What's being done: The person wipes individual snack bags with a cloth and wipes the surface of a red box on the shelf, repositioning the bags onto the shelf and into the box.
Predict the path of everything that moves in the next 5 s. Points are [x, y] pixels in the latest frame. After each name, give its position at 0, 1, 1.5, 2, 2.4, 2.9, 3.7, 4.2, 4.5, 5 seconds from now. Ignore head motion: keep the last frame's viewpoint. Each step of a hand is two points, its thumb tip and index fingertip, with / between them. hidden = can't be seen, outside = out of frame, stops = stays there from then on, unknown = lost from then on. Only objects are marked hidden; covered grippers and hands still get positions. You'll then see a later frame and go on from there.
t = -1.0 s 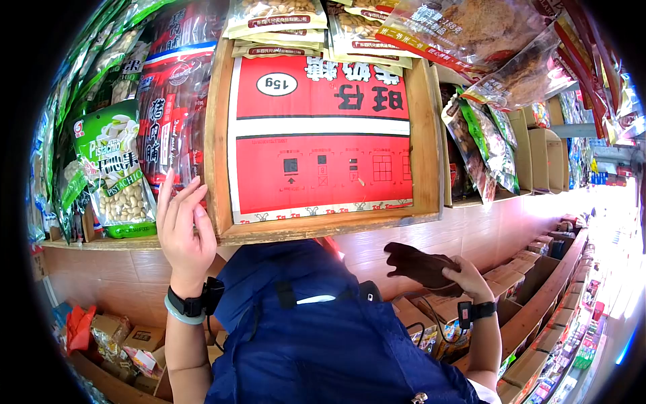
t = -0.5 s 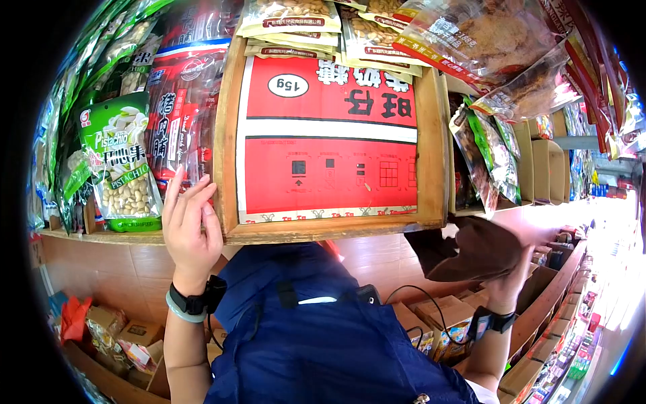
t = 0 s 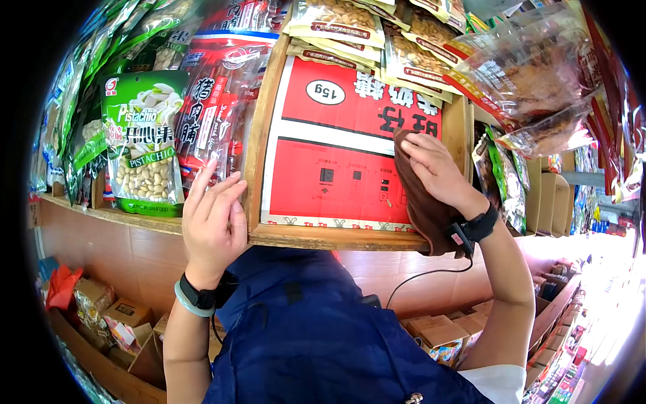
brown cleaning cloth: [424, 197] [441, 225] [444, 207] [442, 274] [468, 252] [443, 248] stops
right hand: [414, 157]/[405, 142] [417, 224]/[407, 225] [427, 227]/[429, 225] [465, 309]/[468, 307] [543, 206]/[536, 199] [424, 211]/[419, 209] [430, 230]/[432, 227] [426, 226]/[427, 225] [423, 225]/[423, 225] [440, 240]/[445, 236]

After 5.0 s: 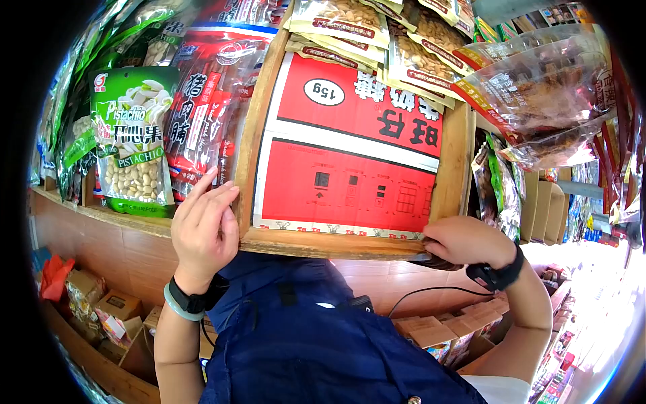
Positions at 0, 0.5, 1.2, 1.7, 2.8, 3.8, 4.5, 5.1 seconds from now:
brown cleaning cloth: [438, 262] [459, 289] [452, 242] [404, 237] [360, 159] [402, 178] [311, 178] [416, 213]
right hand: [433, 250]/[438, 245] [483, 261]/[487, 256] [518, 198]/[506, 187] [401, 232]/[411, 198] [322, 144]/[343, 106] [388, 187]/[434, 136] [294, 199]/[270, 170] [423, 231]/[412, 228]

